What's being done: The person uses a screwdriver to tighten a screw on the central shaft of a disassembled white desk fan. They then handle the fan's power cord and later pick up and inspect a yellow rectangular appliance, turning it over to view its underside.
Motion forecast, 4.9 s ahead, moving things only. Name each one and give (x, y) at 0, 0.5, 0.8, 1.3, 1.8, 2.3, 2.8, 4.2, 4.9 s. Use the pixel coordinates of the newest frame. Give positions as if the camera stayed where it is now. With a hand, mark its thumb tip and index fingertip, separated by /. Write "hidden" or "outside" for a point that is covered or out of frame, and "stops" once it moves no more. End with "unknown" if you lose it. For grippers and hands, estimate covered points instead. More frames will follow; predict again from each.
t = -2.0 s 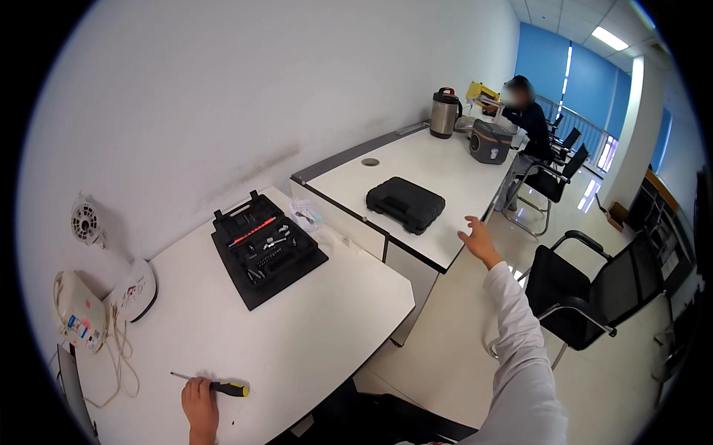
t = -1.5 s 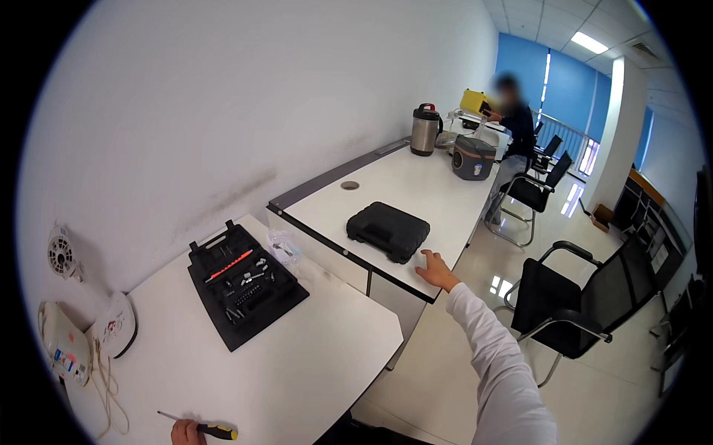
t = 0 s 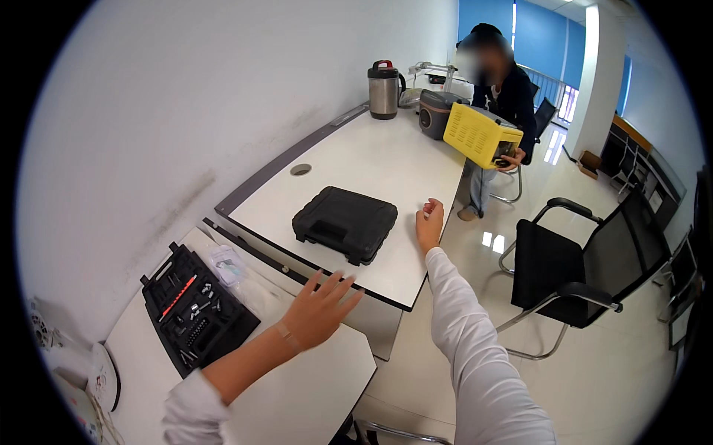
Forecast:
yellow mini oven: (481, 136) (481, 136) (481, 136) (481, 136) (440, 152) (438, 157) (426, 164) (413, 196) (418, 200)
closed black plastic tool case: (344, 224) (346, 218) (326, 208) (316, 209) stops
left hand: (337, 310)/(357, 292) (369, 253)/(381, 229) (341, 243)/(339, 222) (405, 282)/(398, 261) (409, 280)/(405, 258) (410, 281)/(406, 257) unknown
right hand: (422, 211)/(429, 200) (423, 209)/(426, 205) (426, 206)/(429, 202) (422, 197)/(438, 188) (441, 190)/(447, 182) (410, 189)/(405, 182) (407, 207)/(403, 199) (478, 187)/(494, 171) (473, 192)/(467, 185)

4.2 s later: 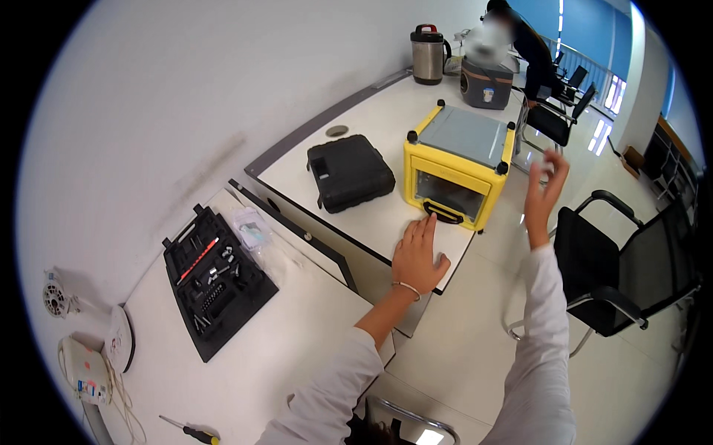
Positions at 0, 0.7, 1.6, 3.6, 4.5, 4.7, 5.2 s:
yellow mini oven: (458, 167) (463, 172) (583, 308) hidden hidden hidden hidden
left hand: (440, 254)/(430, 216) (426, 205)/(423, 191) (449, 347)/(399, 241) unknown
right hand: (529, 165)/(547, 150) (522, 170)/(516, 162) (621, 309)/(651, 240) unknown

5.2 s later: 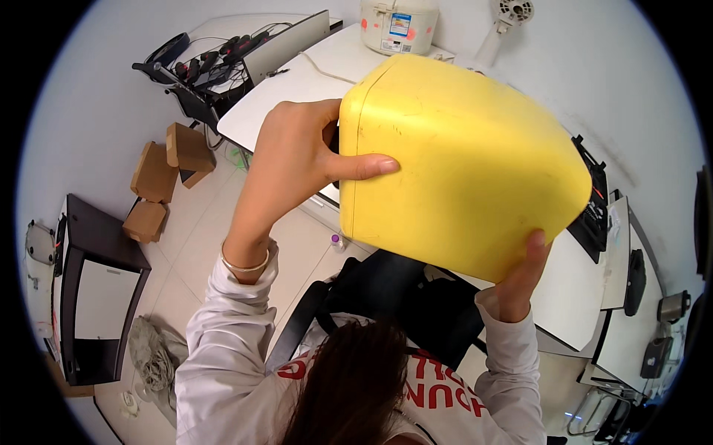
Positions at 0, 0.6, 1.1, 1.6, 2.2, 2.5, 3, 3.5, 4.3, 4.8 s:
yellow mini oven: (457, 167) (461, 155) (445, 166) (433, 171) (428, 182) (421, 195) (410, 202) (423, 185) (452, 176) (456, 178)
left hand: (401, 170)/(353, 134) (379, 197)/(362, 158) (365, 203)/(358, 166) (353, 200)/(346, 169) (336, 207)/(340, 164) (292, 169)/(332, 159) (333, 220)/(328, 178) (356, 223)/(346, 190) (387, 205)/(379, 173) (389, 212)/(373, 181)
right hand: (541, 228)/(532, 193) (482, 251)/(528, 211) (465, 269)/(519, 215) (442, 265)/(497, 226) (433, 276)/(501, 225) (436, 280)/(481, 248) (432, 286)/(455, 257) (438, 284)/(471, 252) (491, 279)/(523, 251) (512, 235)/(528, 217)

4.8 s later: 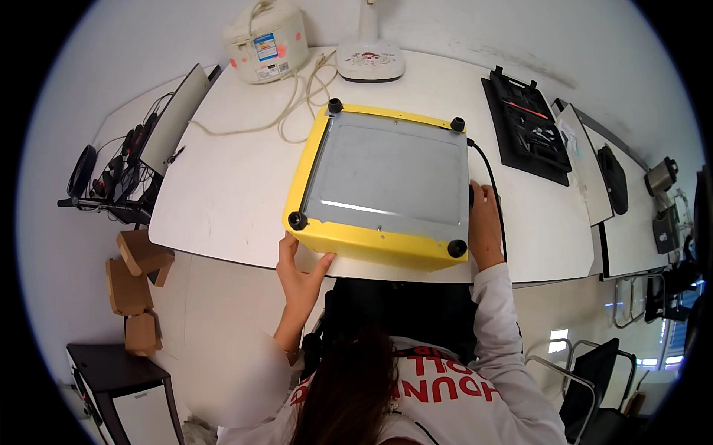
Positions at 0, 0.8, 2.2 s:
yellow mini oven: (382, 186) (393, 196) (422, 192)
black and yellow screwdriver: (471, 195) (578, 288) (547, 244)
left hand: (332, 253)/(302, 230) (334, 263)/(303, 239) (375, 268)/(345, 236)
right hand: (467, 206)/(476, 181) (622, 302)/(610, 279) (539, 255)/(548, 254)

